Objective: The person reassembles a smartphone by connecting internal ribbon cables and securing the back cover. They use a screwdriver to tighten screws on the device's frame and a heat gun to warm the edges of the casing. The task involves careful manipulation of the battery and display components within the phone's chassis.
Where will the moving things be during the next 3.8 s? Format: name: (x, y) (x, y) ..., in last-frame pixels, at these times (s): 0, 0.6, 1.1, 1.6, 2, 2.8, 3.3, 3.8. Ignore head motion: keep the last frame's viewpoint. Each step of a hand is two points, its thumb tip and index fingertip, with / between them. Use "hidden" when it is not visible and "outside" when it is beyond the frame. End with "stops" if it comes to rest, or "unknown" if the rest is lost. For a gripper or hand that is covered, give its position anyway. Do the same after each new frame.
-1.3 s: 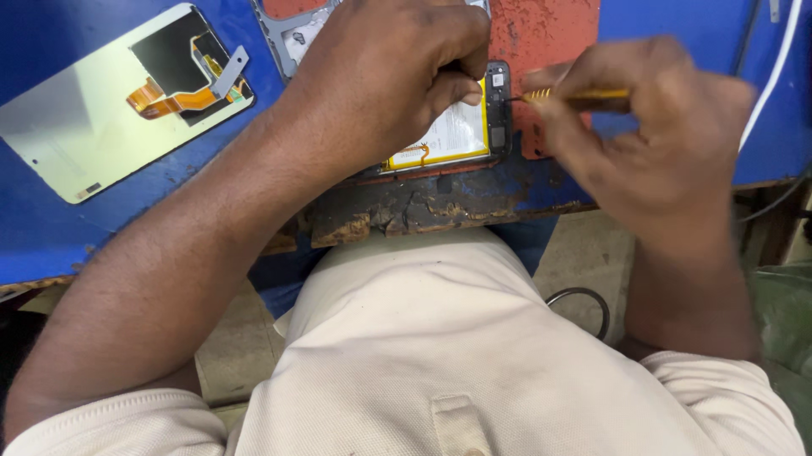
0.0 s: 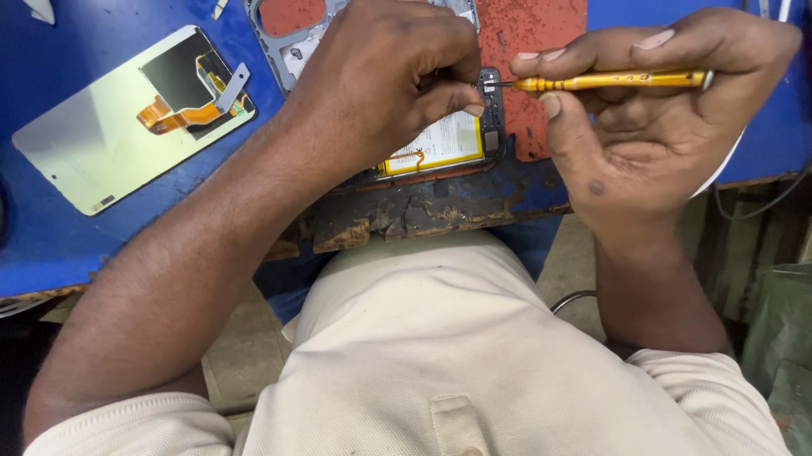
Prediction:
gold precision screwdriver: (606, 81) (603, 80) (609, 87) (586, 131) (575, 128) (563, 109) (569, 109) (605, 92)
left hand: (476, 104)/(454, 78) (480, 103)/(455, 76) (465, 95)/(452, 78) (473, 113)/(453, 92) (473, 112)/(455, 88) (459, 108)/(459, 88) (470, 117)/(457, 88) (486, 112)/(448, 80)
right hand: (560, 87)/(645, 68) (554, 87)/(648, 67) (566, 94)/(648, 75) (557, 121)/(598, 108) (535, 113)/(596, 98) (518, 121)/(553, 110) (530, 104)/(595, 67) (558, 86)/(654, 69)

